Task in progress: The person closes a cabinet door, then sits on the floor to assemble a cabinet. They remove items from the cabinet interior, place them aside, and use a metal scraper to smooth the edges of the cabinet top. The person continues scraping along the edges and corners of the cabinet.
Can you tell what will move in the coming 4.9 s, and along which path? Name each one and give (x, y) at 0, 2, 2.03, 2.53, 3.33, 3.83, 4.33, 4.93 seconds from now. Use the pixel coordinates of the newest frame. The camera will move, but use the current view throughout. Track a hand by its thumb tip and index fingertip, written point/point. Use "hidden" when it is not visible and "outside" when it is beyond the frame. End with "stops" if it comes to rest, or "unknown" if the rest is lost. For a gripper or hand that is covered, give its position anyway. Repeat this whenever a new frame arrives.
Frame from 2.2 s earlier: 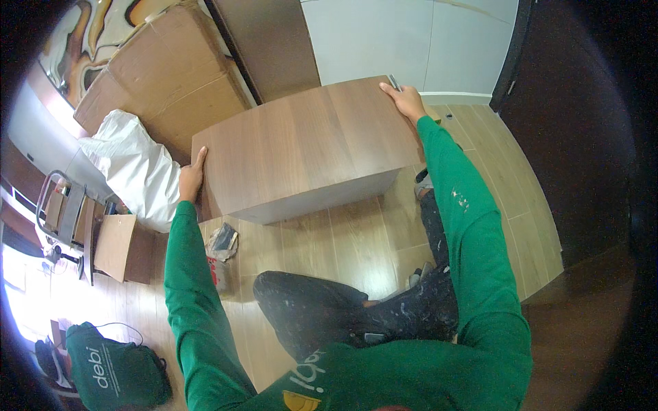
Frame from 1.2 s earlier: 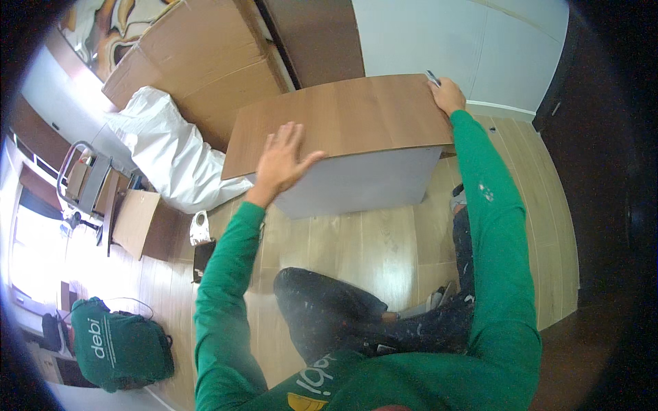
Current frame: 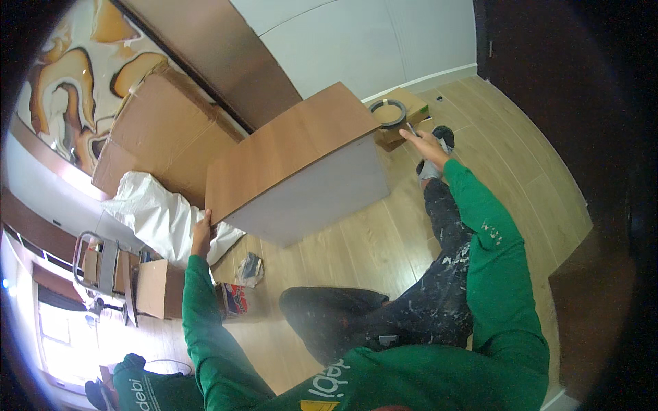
flat metal scraper: (413, 132) (405, 137) (407, 135) (401, 131) (321, 210) (309, 222) (307, 218) (265, 260)
left hand: (206, 210)/(213, 222) (236, 178)/(227, 187) (237, 178)/(227, 187) (236, 175)/(228, 184) stops
right hand: (403, 134)/(410, 141) (398, 130)/(391, 130) (400, 128)/(392, 128) (395, 124)/(390, 125) (323, 192)/(321, 189) (300, 217)/(301, 209) (302, 211)/(302, 207) (266, 249)/(265, 245)

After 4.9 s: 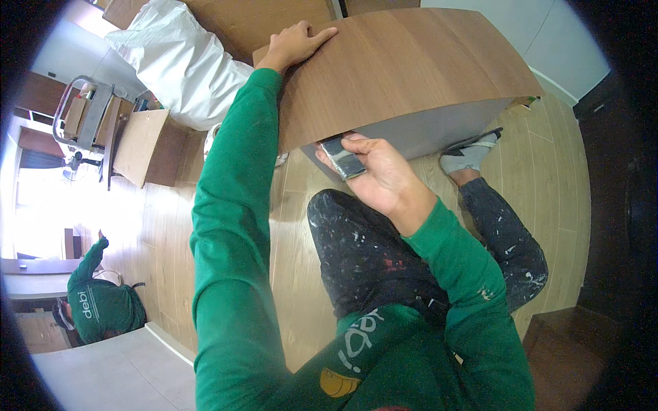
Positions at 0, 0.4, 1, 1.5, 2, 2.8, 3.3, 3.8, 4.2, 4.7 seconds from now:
flat metal scraper: (342, 156) (321, 164) (350, 160) (336, 164) (359, 153) (387, 146) (512, 179) (482, 219) (479, 222) (479, 225)
left hand: (336, 33)/(308, 32) (336, 35)/(308, 30) (337, 36)/(308, 32) (337, 34)/(310, 30) (336, 33)/(307, 27) (338, 34)/(309, 28) (287, 47)/(283, 43) (247, 155)/(303, 134) (225, 174)/(278, 149) (331, 145)/(362, 121)
right hand: (354, 143)/(348, 135) (330, 148)/(318, 141) (340, 143)/(325, 138) (334, 147)/(322, 142) (374, 134)/(367, 129) (387, 134)/(379, 124) (518, 177)/(508, 162) (485, 220)/(479, 208) (483, 222)/(477, 210) (482, 225)/(478, 213)

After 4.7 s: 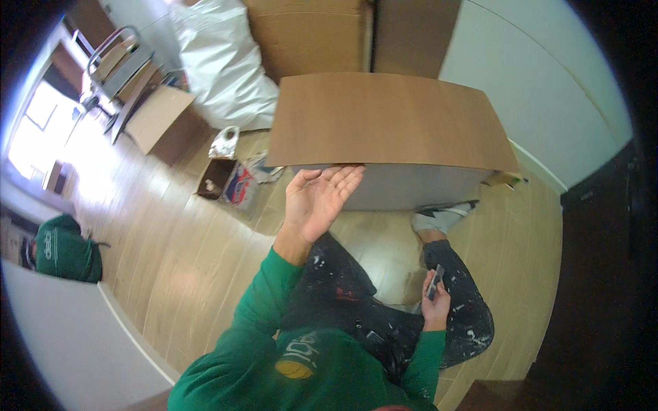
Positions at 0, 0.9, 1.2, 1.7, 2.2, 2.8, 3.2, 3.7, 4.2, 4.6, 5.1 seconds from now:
flat metal scraper: (435, 283) (426, 278) (426, 278) (426, 277) (463, 253) (464, 254) (495, 216) (514, 188) (506, 188) (506, 192) (516, 192)
left hand: (315, 170)/(347, 160) (489, 170)/(496, 168) (483, 167)/(489, 165) (477, 158)/(481, 163) (463, 229)/(463, 226) (446, 245)/(440, 244) (480, 161)/(472, 158) (476, 136)/(471, 131) (475, 134)/(470, 129) (478, 148)/(476, 139) (489, 175)/(487, 152)
right hand: (438, 284)/(437, 272) (429, 279)/(427, 267) (430, 279)/(427, 267) (429, 277)/(427, 265) (464, 261)/(469, 255) (492, 271)/(468, 234) (502, 224)/(497, 202) (519, 185)/(512, 175) (511, 189)/(503, 173) (513, 192)/(502, 179) (520, 188)/(512, 177)

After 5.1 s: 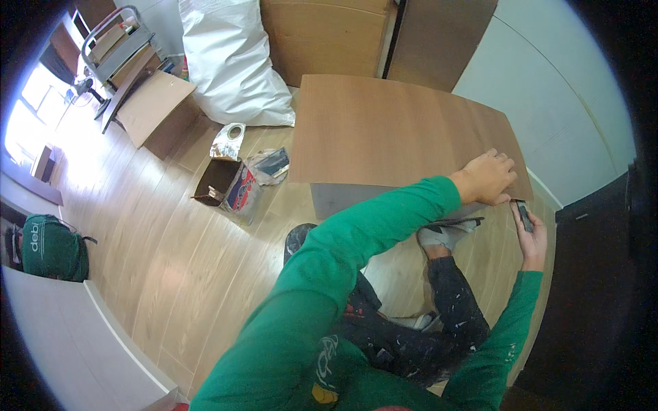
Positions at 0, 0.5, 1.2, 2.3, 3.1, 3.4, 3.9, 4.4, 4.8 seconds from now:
flat metal scraper: (524, 216) (504, 216) (519, 209) (518, 209) (481, 205) (476, 209) (507, 210) (499, 212) (525, 212)
left hand: (506, 201)/(506, 178) (505, 191)/(504, 176) (500, 178)/(501, 173) (500, 176)/(499, 173) (448, 119)/(448, 114) stops
right hand: (529, 212)/(521, 200) (516, 212)/(504, 198) (514, 206)/(506, 194) (522, 206)/(513, 195) (493, 204)/(480, 188) (494, 204)/(483, 189) (505, 205)/(497, 191) (511, 209)/(499, 197) (528, 208)/(519, 198)

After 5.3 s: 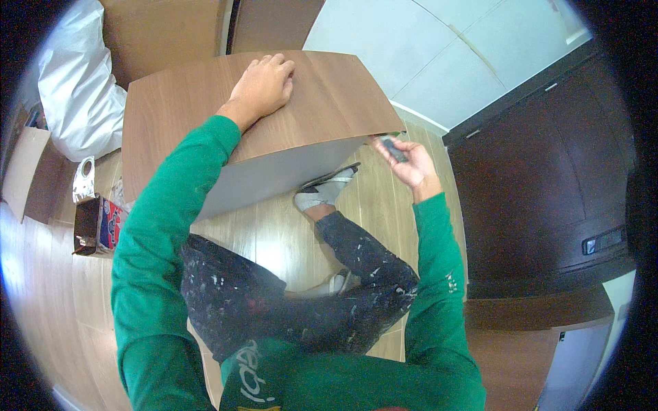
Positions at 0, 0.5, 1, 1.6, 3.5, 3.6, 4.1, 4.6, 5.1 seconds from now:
flat metal scraper: (393, 149) (366, 154) (367, 150) (371, 151) (375, 239) (375, 240) (376, 236) stops
left hand: (288, 78)/(287, 72) (288, 78)/(287, 70) (288, 77)/(286, 71) (286, 77)/(286, 71) (387, 137)/(387, 128) (390, 135)/(390, 127) (373, 134)/(375, 128) (381, 111)/(387, 127) (377, 117)/(375, 124)
right hand: (395, 145)/(383, 137) (376, 147)/(360, 137) (365, 144)/(355, 137) (373, 143)/(361, 135) (380, 242)/(373, 227) (380, 242)/(373, 227) (381, 241)/(375, 226) stops

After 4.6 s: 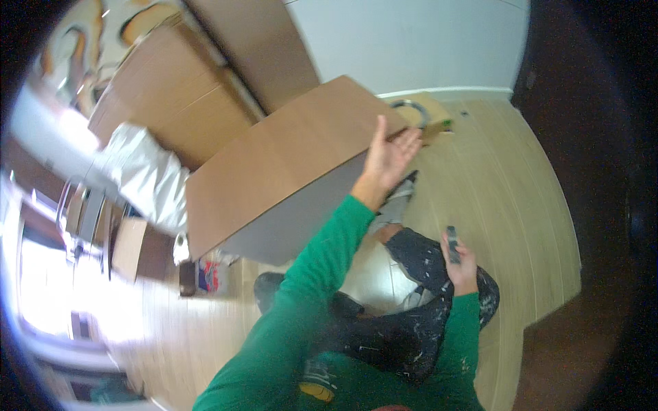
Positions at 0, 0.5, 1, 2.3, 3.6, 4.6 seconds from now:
flat metal scraper: (452, 245) (457, 243) (454, 245) (396, 173) (389, 143) (395, 140)
left hand: (384, 120)/(409, 129) (389, 125)/(399, 130) (386, 126)/(396, 129) (335, 147)/(336, 135) (321, 136)/(318, 126) (321, 136)/(321, 128)
right hand: (458, 249)/(451, 232) (462, 245)/(455, 231) (458, 247)/(452, 232) (397, 181)/(404, 157) (386, 156)/(404, 139) (386, 158)/(407, 139)

